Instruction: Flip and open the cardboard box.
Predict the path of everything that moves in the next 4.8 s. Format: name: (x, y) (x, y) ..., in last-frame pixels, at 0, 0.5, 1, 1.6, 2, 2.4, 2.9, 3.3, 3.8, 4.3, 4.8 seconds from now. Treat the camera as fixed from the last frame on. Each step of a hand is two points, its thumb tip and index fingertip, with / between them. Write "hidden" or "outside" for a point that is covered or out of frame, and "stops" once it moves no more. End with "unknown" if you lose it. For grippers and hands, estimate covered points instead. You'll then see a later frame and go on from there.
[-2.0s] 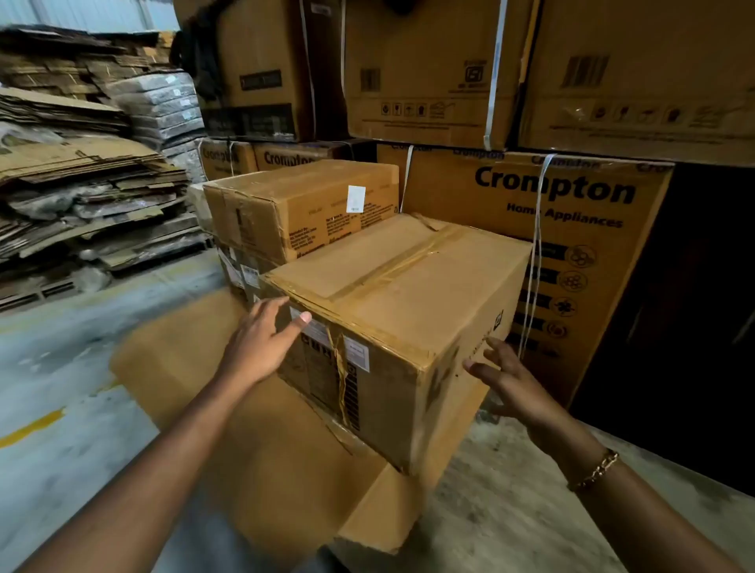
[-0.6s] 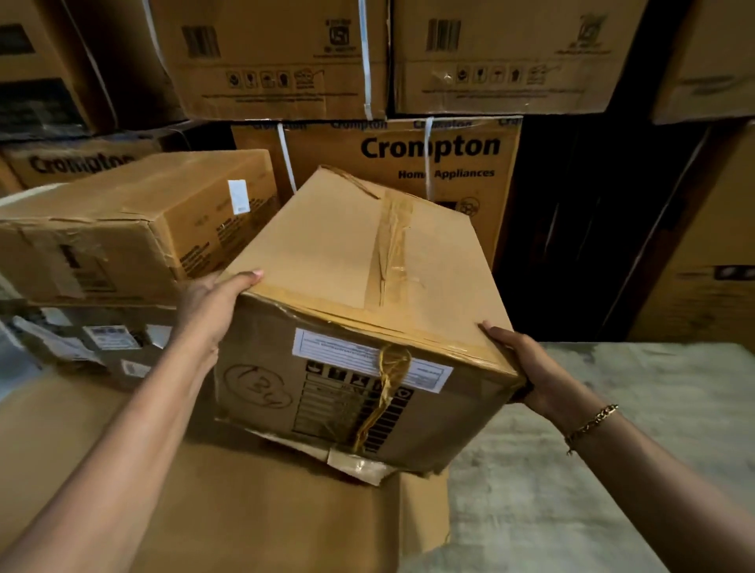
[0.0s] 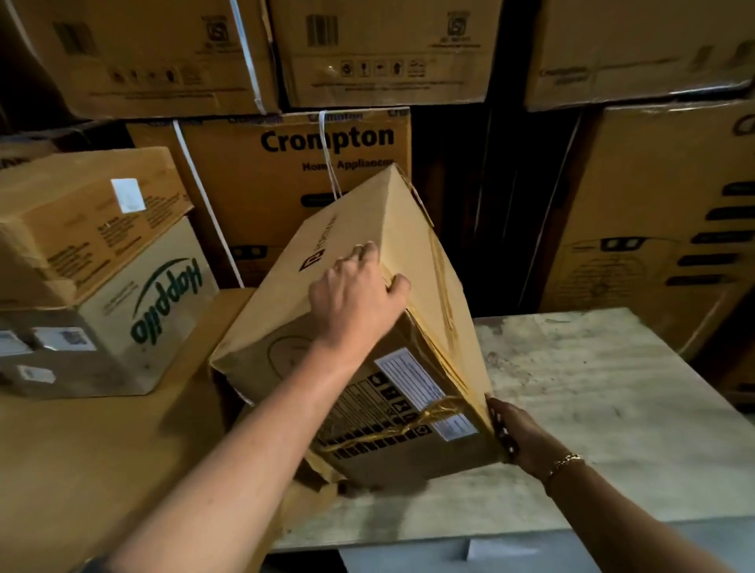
large brown Portronics cardboard box: (366, 343) (412, 337) (433, 345) (482, 331) (550, 337) (587, 332) (616, 340) (614, 343) (616, 334) (601, 344) (683, 364)
left hand: (402, 270)/(371, 240) (536, 351)/(493, 297) (364, 313)/(322, 303) (425, 285)/(428, 286) (624, 351)/(576, 277) (747, 390)/(708, 316) (715, 362)/(664, 323) (535, 341)/(489, 312) (528, 338)/(482, 312) (525, 347)/(484, 348) (606, 376)/(555, 374)
right hand: (486, 395)/(479, 421) (532, 337)/(497, 358) (514, 333)/(519, 332) (589, 313)/(582, 329) (712, 358)/(701, 368) outside/(737, 402) (739, 367)/(748, 337) (645, 375)/(634, 319) outside (746, 364)/outside outside

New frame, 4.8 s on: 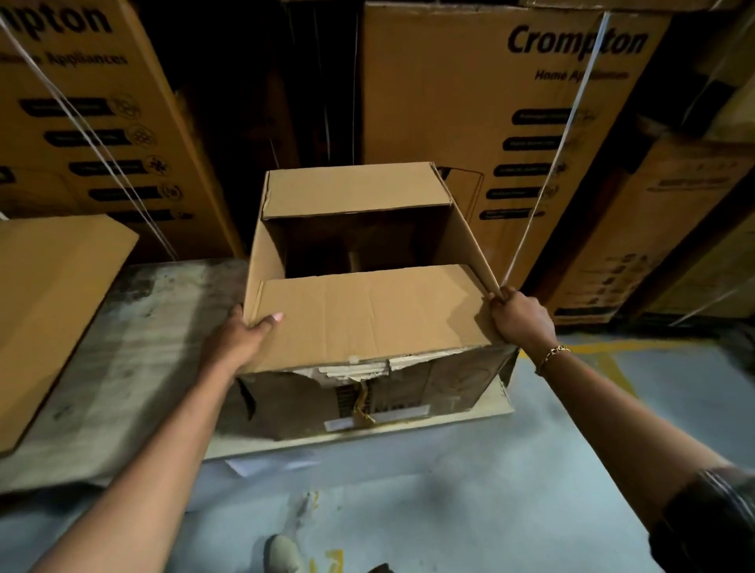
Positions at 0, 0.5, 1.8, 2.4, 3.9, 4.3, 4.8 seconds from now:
large brown Portronics cardboard box: (372, 298) (427, 305) (426, 293) (417, 260) (503, 293) (456, 298) (446, 295)
left hand: (279, 313)/(249, 312) (338, 320)/(296, 321) (344, 275)/(305, 268) (318, 234)/(306, 214) (434, 388)/(402, 325) (421, 406)/(381, 385) (408, 384)/(370, 357)
right hand: (491, 293)/(496, 306) (549, 298)/(551, 313) (506, 267)/(513, 234) (437, 168)/(446, 129) (609, 343)/(591, 336) (526, 378)/(525, 361) (520, 363)/(518, 344)

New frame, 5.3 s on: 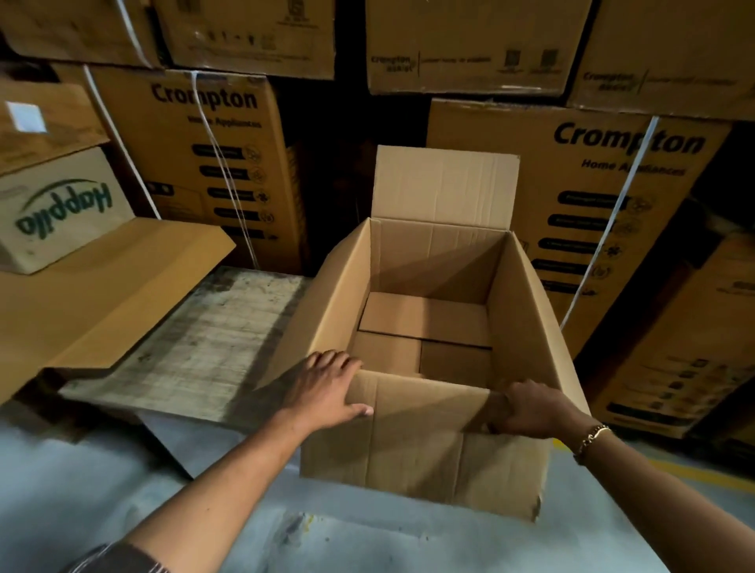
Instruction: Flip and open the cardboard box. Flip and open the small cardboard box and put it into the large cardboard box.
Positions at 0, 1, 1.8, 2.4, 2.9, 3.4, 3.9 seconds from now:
large brown Portronics cardboard box: (425, 337) (388, 317) stops
small orange-brown iced tea box: (45, 124) (45, 124) (45, 124) (50, 162) (66, 168) (84, 171) (127, 188)
left hand: (376, 404)/(363, 355) outside outside outside outside outside outside
right hand: (482, 424)/(487, 394) (54, 291)/(74, 264) outside outside outside outside outside/(9, 181)

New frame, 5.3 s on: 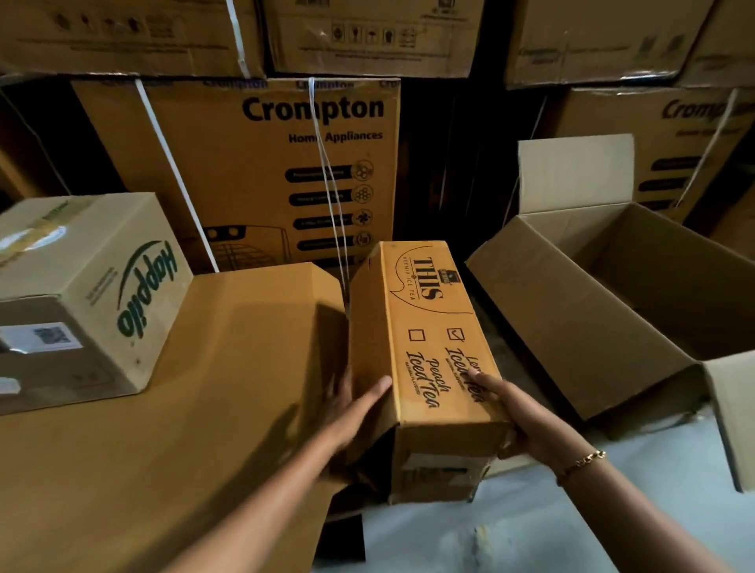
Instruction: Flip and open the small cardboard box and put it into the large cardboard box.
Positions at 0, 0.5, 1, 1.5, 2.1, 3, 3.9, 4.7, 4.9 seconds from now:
small orange-brown iced tea box: (425, 366) (429, 357) (473, 328) (470, 368) (461, 361) (566, 183) outside (727, 266) (722, 282)
left hand: (393, 378)/(350, 363) (392, 375)/(401, 388) (490, 356)/(441, 347) (507, 423)/(478, 393) (412, 396)/(392, 404) (508, 247)/(476, 248) (734, 235)/(711, 237) (687, 299)/(625, 297) (681, 320)/(630, 317)
right hand: (465, 372)/(461, 395) (467, 366)/(459, 394) (552, 350)/(530, 370) (529, 387)/(518, 409) (505, 404)/(512, 403) (642, 249)/(655, 216) outside outside outside/(748, 311)

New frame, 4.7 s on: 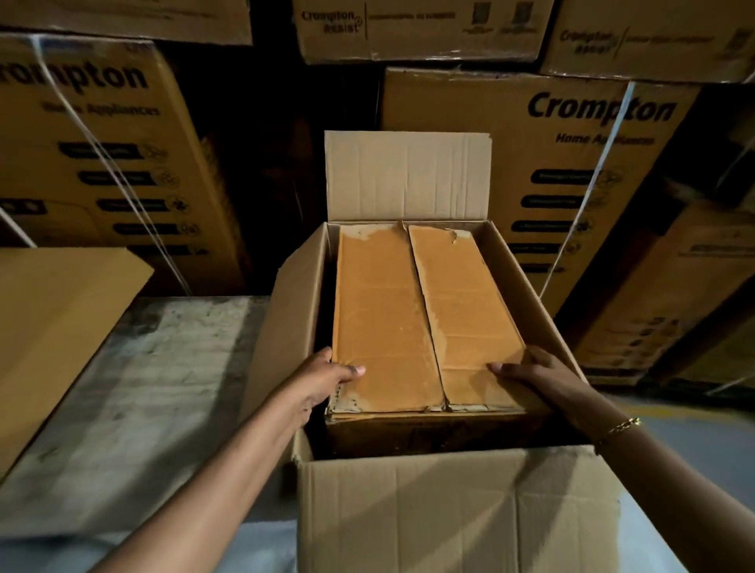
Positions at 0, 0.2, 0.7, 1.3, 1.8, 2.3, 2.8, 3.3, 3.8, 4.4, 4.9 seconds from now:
small orange-brown iced tea box: (427, 331) (430, 349) (424, 363) (446, 357) (433, 354) (433, 359) (437, 357) (447, 359) (447, 359) (437, 350) (427, 355)
left hand: (370, 367)/(333, 348) (379, 390)/(350, 372) (382, 419)/(352, 377) (388, 358)/(374, 318) (311, 335)/(300, 329) (333, 363)/(339, 326) (385, 397)/(373, 375) (370, 422)/(332, 377) (369, 407)/(340, 376) (372, 330)/(344, 288) (341, 284)/(329, 251)
right hand: (493, 367)/(508, 355) (494, 397)/(495, 391) (423, 385)/(447, 339) (538, 343)/(543, 312) (548, 334)/(553, 313) (526, 356)/(510, 328) (500, 351)/(506, 378) (554, 379)/(556, 347) (523, 407)/(533, 352) (457, 338)/(458, 304) (445, 318)/(440, 290)

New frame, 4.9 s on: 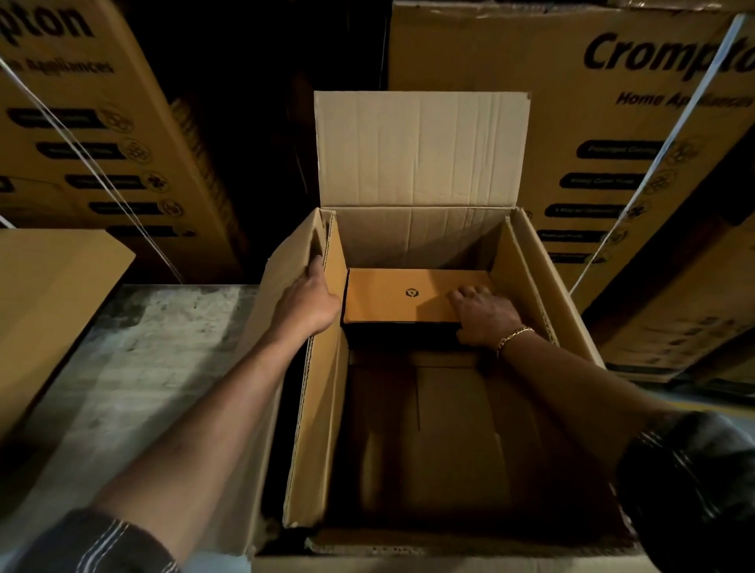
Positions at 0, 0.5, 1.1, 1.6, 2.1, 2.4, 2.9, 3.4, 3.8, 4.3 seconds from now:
small orange-brown iced tea box: (431, 384) (435, 372) (429, 356) (439, 359) (435, 368) (436, 372) (447, 391) (455, 417) (460, 427) (451, 407)
left hand: (327, 296)/(315, 252) (338, 267)/(330, 239) (333, 267)/(328, 235) (352, 269)/(344, 238) (349, 269)/(330, 235) (352, 295)/(331, 251) (352, 371)/(312, 321) (357, 461)/(302, 399) (353, 480)/(308, 414) (354, 481)/(318, 411)
right hand: (457, 335)/(452, 298) (451, 327)/(447, 295) (459, 221)/(474, 213) (439, 250)/(445, 225) (411, 376)/(432, 401) (430, 416)/(454, 429) (466, 497)/(459, 481) (494, 548)/(523, 572) (501, 556)/outside (528, 485)/(524, 442)

